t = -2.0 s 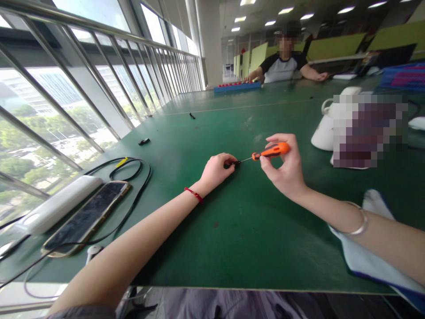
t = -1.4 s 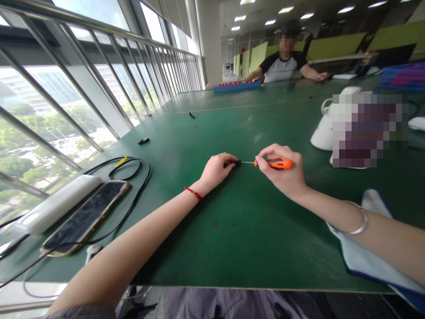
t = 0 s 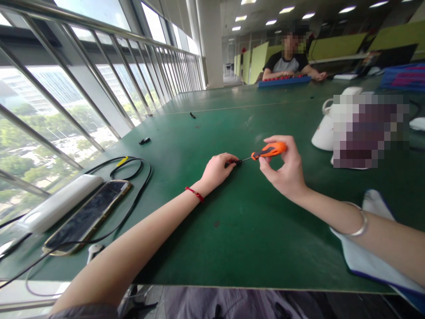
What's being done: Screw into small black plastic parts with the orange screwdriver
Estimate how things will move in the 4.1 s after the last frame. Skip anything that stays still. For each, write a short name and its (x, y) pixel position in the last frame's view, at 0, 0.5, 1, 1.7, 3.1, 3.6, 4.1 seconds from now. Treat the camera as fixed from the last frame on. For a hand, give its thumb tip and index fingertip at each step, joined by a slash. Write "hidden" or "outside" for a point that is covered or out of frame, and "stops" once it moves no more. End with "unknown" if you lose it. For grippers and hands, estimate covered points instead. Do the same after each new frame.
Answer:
orange screwdriver: (267, 152) (272, 160) (271, 166) (267, 156) (271, 164) stops
right hand: (260, 160)/(266, 145) (259, 160)/(266, 144) (256, 161)/(266, 145) (259, 161)/(262, 150) (259, 159)/(273, 137) (260, 157)/(273, 137) (258, 157)/(263, 155)

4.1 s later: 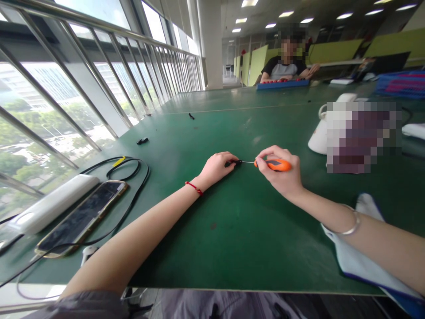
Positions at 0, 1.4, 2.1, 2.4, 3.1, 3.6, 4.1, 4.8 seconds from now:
orange screwdriver: (270, 165) (262, 152) (266, 169) (267, 162) (269, 166) (268, 158) (269, 155) (269, 162)
right hand: (255, 161)/(261, 159) (258, 161)/(266, 143) (251, 165)/(255, 165) (254, 163)/(260, 149) (252, 161)/(272, 172) (252, 160)/(267, 165) (256, 161)/(259, 156) (255, 160)/(260, 154)

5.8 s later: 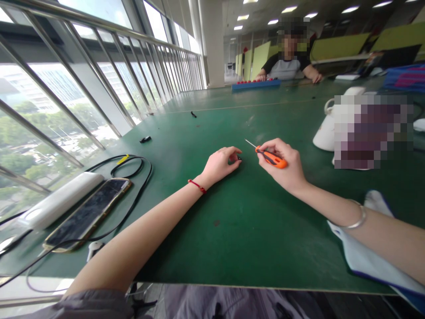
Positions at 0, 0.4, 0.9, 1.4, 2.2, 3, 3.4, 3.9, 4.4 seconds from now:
right hand: (260, 157)/(261, 153) (260, 159)/(258, 156) (258, 159)/(260, 160) (258, 160)/(261, 162) (257, 160)/(260, 162) (259, 158)/(262, 163) (258, 159)/(266, 146) (257, 158)/(261, 154) (258, 162)/(261, 148)

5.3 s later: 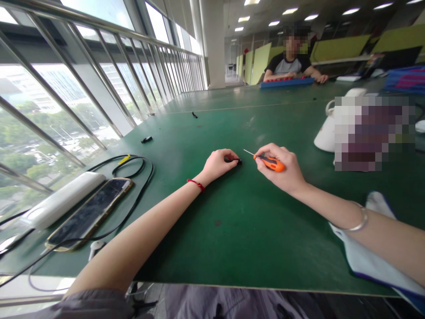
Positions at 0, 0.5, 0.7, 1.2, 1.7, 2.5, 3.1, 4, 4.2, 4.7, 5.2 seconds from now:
right hand: (258, 162)/(258, 160) (255, 164)/(255, 163) (255, 164)/(254, 163) (255, 166)/(254, 163) (262, 157)/(264, 155) (261, 158)/(266, 161) (262, 155)/(267, 161) (258, 161)/(262, 161) (260, 162)/(264, 148) (257, 163)/(259, 167) (256, 165)/(258, 169)

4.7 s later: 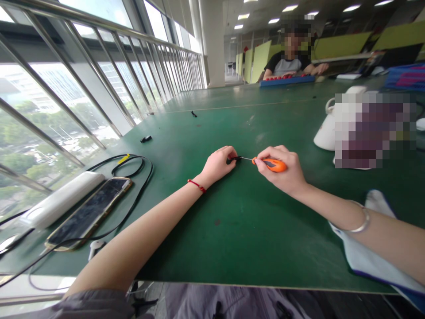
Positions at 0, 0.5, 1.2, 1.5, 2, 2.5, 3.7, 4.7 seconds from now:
orange screwdriver: (267, 164) (266, 165) (269, 163) (269, 164) (270, 161) (269, 159) (266, 154) (270, 161)
right hand: (256, 162)/(259, 166) (255, 164)/(258, 168) (257, 161)/(261, 159) (257, 161)/(262, 151) (257, 159)/(261, 156) (258, 159)/(263, 148) (258, 160)/(266, 142) (256, 160)/(259, 157)

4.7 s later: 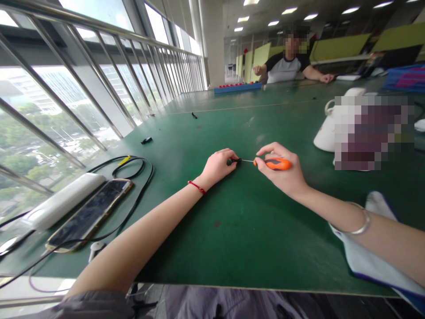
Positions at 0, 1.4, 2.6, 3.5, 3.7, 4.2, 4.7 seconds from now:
orange screwdriver: (270, 163) (267, 166) (279, 155) (267, 162) stops
small black plastic part: (234, 160) (234, 161) (231, 159) (231, 158) (231, 161) (171, 144) (151, 153)
left hand: (234, 164)/(237, 163) (233, 163)/(236, 163) (232, 159)/(233, 158) (232, 160)/(233, 159) (231, 164)/(234, 163) (174, 148)/(173, 146) (152, 153)/(147, 152)
right hand: (256, 162)/(259, 159) (257, 162)/(264, 140) (262, 149)/(258, 146) (253, 158)/(254, 139) (252, 159)/(253, 141) stops

